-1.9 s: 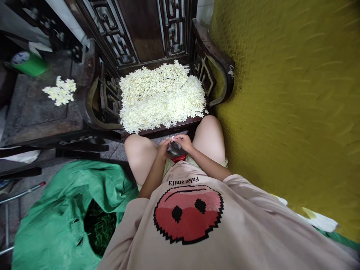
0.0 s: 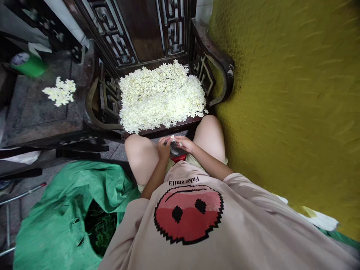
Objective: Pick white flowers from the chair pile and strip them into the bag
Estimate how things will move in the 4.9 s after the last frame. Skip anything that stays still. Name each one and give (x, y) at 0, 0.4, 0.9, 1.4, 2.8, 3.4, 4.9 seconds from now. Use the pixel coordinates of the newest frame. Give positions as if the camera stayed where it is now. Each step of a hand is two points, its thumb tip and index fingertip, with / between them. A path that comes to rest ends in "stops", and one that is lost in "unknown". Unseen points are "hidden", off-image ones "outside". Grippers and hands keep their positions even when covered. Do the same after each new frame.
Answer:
small white flower: (173, 137) (173, 138) (171, 139) (171, 140) (170, 140) (171, 141) (179, 132)
left hand: (171, 139)/(171, 137) (171, 138)/(170, 136) (170, 139)/(170, 136) (170, 139)/(171, 137) (170, 140)/(170, 138) (170, 139)/(170, 139) (162, 134)/(162, 138)
right hand: (172, 139)/(172, 138) (172, 138)/(172, 138) (171, 140)/(171, 139) (171, 140)/(172, 140) (171, 140)/(172, 140) (172, 140)/(172, 140) (178, 132)/(181, 134)

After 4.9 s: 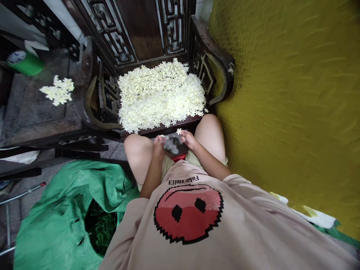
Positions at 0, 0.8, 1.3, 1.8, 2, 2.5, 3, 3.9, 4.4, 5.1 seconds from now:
small white flower: (179, 131) (173, 140) (176, 141) (176, 142) (176, 142) (171, 140) (172, 139) stops
left hand: (161, 134)/(162, 138) (168, 140)/(170, 139) (167, 143)/(168, 143) (171, 138)/(172, 141) (177, 141)/(177, 141) (169, 136)/(169, 140) (171, 138)/(171, 139) stops
right hand: (178, 131)/(180, 133) (173, 137)/(174, 137) (174, 141)/(173, 138) (175, 144)/(176, 142) (174, 143)/(176, 142) (170, 139)/(171, 140) (172, 138)/(174, 138) (172, 137)/(173, 138) (171, 138)/(172, 139) (172, 136)/(174, 137)

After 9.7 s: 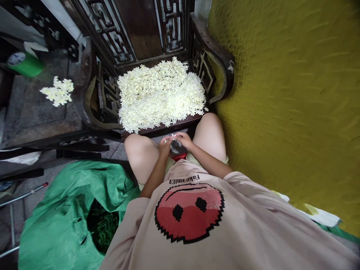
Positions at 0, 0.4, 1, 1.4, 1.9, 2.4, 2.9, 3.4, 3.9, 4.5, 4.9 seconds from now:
left hand: (172, 137)/(171, 138) (171, 138)/(170, 138) (171, 137)/(168, 140) (171, 137)/(166, 141) (170, 136)/(165, 142) unknown

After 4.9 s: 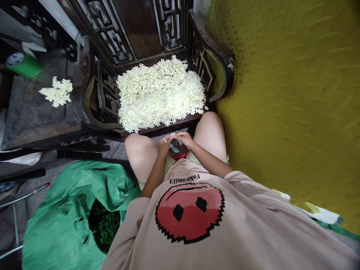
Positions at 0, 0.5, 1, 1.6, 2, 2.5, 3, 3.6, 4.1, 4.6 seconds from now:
small white flower: (172, 135) (170, 137) (169, 121) hidden hidden hidden hidden hidden hidden hidden
left hand: (172, 136)/(172, 136) (174, 138)/(172, 138) (167, 120)/(164, 125) (158, 118)/(155, 121) (131, 120)/(130, 129) (150, 128)/(150, 130) (149, 130)/(149, 132) (161, 129)/(162, 128) (161, 130)/(162, 128) (158, 130)/(157, 126)
right hand: (172, 136)/(174, 137) (172, 136)/(173, 139) (172, 121)/(172, 124) (165, 119)/(165, 122) (174, 111)/(177, 116) (165, 120)/(166, 122) (156, 97)/(159, 99) (160, 122)/(162, 128) (162, 123)/(164, 126) (154, 107)/(157, 110)

